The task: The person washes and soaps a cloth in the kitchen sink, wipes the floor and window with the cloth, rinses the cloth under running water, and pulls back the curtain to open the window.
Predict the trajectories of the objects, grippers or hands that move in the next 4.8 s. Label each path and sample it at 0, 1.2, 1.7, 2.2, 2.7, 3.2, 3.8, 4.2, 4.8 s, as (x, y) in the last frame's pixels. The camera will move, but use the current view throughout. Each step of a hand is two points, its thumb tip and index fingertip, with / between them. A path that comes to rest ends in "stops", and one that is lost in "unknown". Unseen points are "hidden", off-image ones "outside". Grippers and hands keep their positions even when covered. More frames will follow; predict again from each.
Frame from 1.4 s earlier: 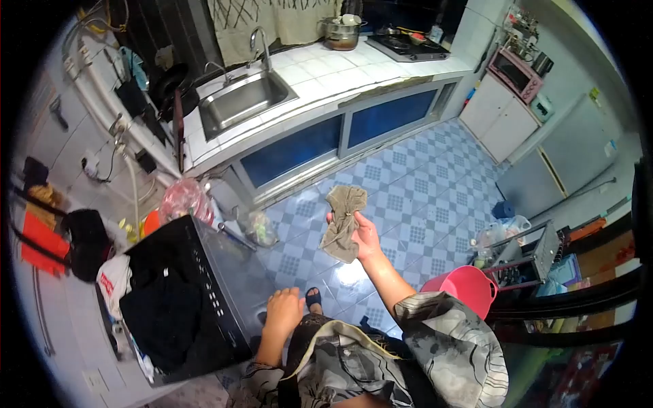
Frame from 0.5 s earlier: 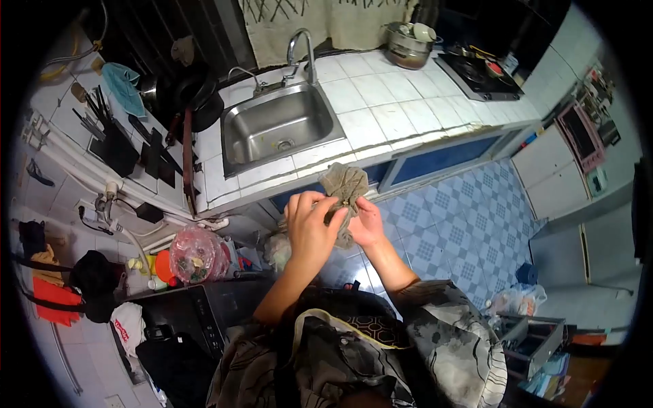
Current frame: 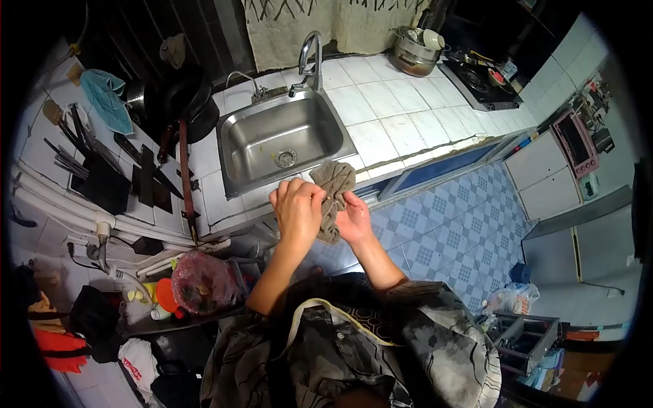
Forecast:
gray-brown cleaning cloth: (333, 194) (324, 210) (309, 217) (278, 228) (193, 274) (175, 298) (141, 306) (160, 308) (168, 264)
left hand: (322, 194)/(318, 194) (162, 292)/(159, 293) (192, 286)/(192, 282) (202, 291)/(196, 287) (192, 299)/(188, 292) (141, 294)/(141, 293) (118, 308)/(117, 305) (133, 306)/(131, 303) (125, 266)/(122, 260)
right hand: (347, 191)/(331, 185) (339, 203)/(326, 194) (322, 208)/(310, 198) (295, 215)/(278, 205) (199, 258)/(190, 261) (181, 274)/(178, 279) (157, 300)/(154, 292) (161, 281)/(162, 279) (183, 201)/(181, 196)

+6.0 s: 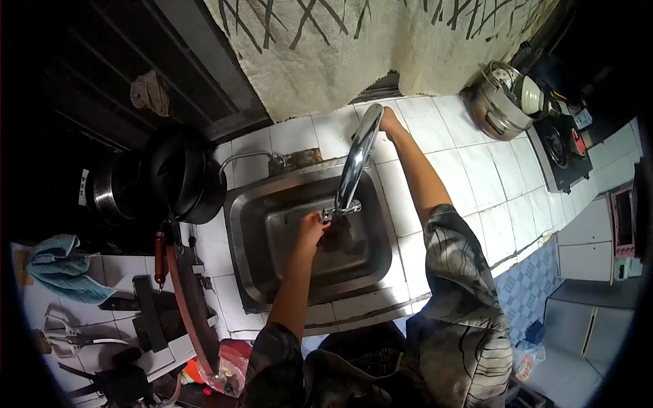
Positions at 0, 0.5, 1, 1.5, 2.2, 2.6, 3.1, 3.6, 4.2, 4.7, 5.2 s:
gray-brown cleaning cloth: (338, 235) (342, 237) (343, 239) (343, 235) (331, 242) (319, 249) (316, 260) (326, 251) (340, 231) (317, 239) (317, 243)
pale green detergent bottle: (185, 379) (185, 379) (185, 379) (185, 379) (185, 379) (185, 379) (180, 386) (175, 394) outside (245, 391) (290, 312)
left hand: (326, 213)/(326, 213) (327, 216)/(332, 218) (314, 221)/(326, 223) (316, 225)/(318, 228) (267, 315)/(268, 317) (203, 401)/(206, 399) (182, 373)/(180, 372) (173, 395)/(164, 395) outside outside/(227, 405) (281, 332)/(273, 320)
right hand: (366, 111)/(368, 120) (327, 215)/(325, 216) (316, 224)/(326, 224) (325, 226)/(329, 229) (318, 251)/(321, 240) (307, 273)/(314, 264) (306, 303)/(312, 296) (327, 291)/(327, 285) (318, 250)/(325, 238) (281, 269)/(283, 260) (305, 330)/(306, 285)

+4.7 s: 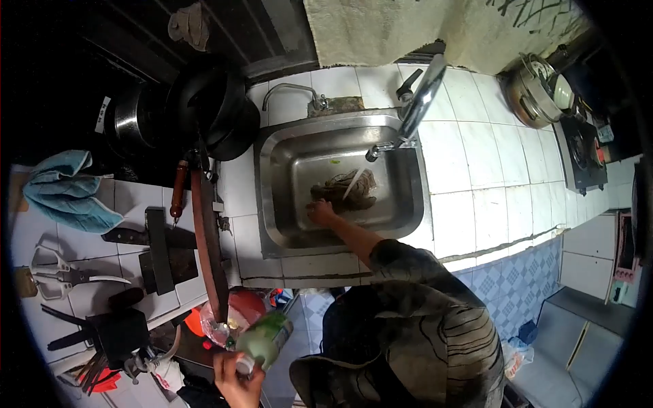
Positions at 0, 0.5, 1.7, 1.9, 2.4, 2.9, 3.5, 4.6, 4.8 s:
pale green detergent bottle: (263, 341) (328, 264) (394, 215) (396, 213) (399, 216) (329, 298) (182, 407) hidden hidden
left hand: (259, 367)/(242, 357) (324, 266)/(319, 249) (290, 255)/(277, 221) (291, 258)/(279, 229) (307, 261)/(294, 233) (336, 293)/(314, 272) (187, 396)/(180, 399) (184, 329)/(179, 326) (179, 334)/(176, 333)
right hand: (307, 214)/(309, 206) (338, 273)/(352, 218) (407, 223)/(403, 187) (408, 220)/(404, 182) (406, 229)/(410, 189) (344, 294)/(344, 253) (284, 321)/(266, 306) (335, 318)/(332, 307) (348, 302)/(346, 290)

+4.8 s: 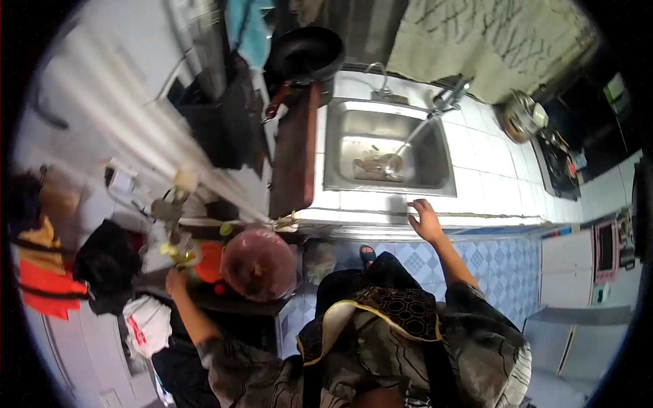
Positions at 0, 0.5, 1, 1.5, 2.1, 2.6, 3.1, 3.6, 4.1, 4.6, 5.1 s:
gray-brown cleaning cloth: (379, 166) (381, 167) (373, 169) (387, 168) (384, 161) (380, 158) (375, 160) (403, 175) (355, 153) (406, 181) (346, 183)
left hand: (185, 272)/(179, 271) (355, 232)/(349, 229) (376, 148)/(382, 160) (388, 148)/(393, 157) (383, 151)/(383, 151) unknown
right hand: (411, 217)/(412, 204) (400, 174)/(403, 168) (375, 170)/(376, 165) (390, 146)/(389, 149) (391, 146)/(390, 152) (372, 152)/(375, 153) (381, 150)/(383, 152) (395, 155)/(407, 157) (358, 159)/(353, 148) (402, 177)/(401, 168) (348, 182)/(345, 179)

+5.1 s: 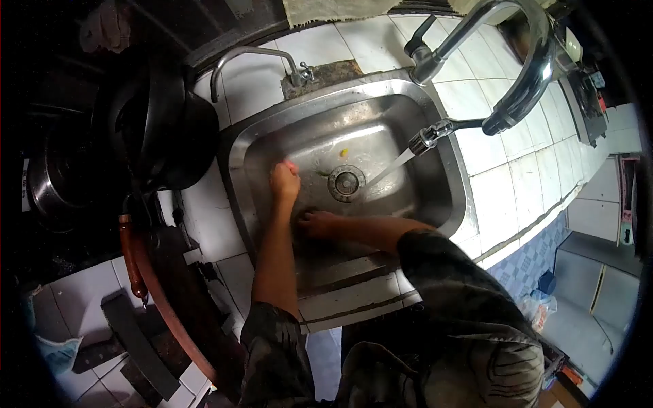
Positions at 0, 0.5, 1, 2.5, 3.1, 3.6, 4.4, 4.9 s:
gray-brown cleaning cloth: (309, 226) (360, 169) (378, 139) (378, 140) (378, 140) (378, 140) (378, 140) (321, 177)
left hand: (292, 172)/(290, 166) (304, 185)/(303, 182) (352, 183)/(352, 178) (319, 198)/(319, 199) (310, 263)/(306, 257) (320, 376)/(321, 369) (339, 354)/(343, 347) (330, 284)/(331, 274)
right hand: (310, 230)/(304, 225) (364, 161)/(357, 156) (384, 162)/(385, 147) (339, 186)/(342, 183) (345, 213)/(345, 211) (298, 373)/(293, 367) (358, 225)/(356, 205) (310, 182)/(306, 171)

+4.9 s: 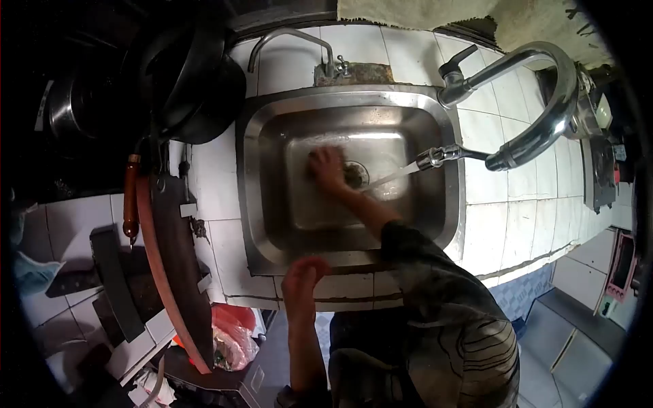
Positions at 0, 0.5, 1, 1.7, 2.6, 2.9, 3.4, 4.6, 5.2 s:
gray-brown cleaning cloth: (329, 166) (337, 227) (406, 203) (366, 159) (339, 181) (353, 185) (335, 188) hidden (296, 182)
left hand: (311, 267)/(315, 259) (311, 237)/(314, 228) (318, 215)/(323, 208) (306, 215)/(308, 205) (337, 170)/(346, 172) (349, 162)/(359, 170) (350, 168)/(363, 173) (345, 175)/(353, 176) (295, 167)/(290, 170)
right hand: (317, 169)/(316, 157) (324, 240)/(317, 236) (393, 205)/(396, 203) (362, 165)/(362, 145) (353, 175)/(353, 177) (361, 169)/(357, 170) (340, 193)/(343, 189) (323, 189)/(331, 185) (358, 167)/(363, 162)

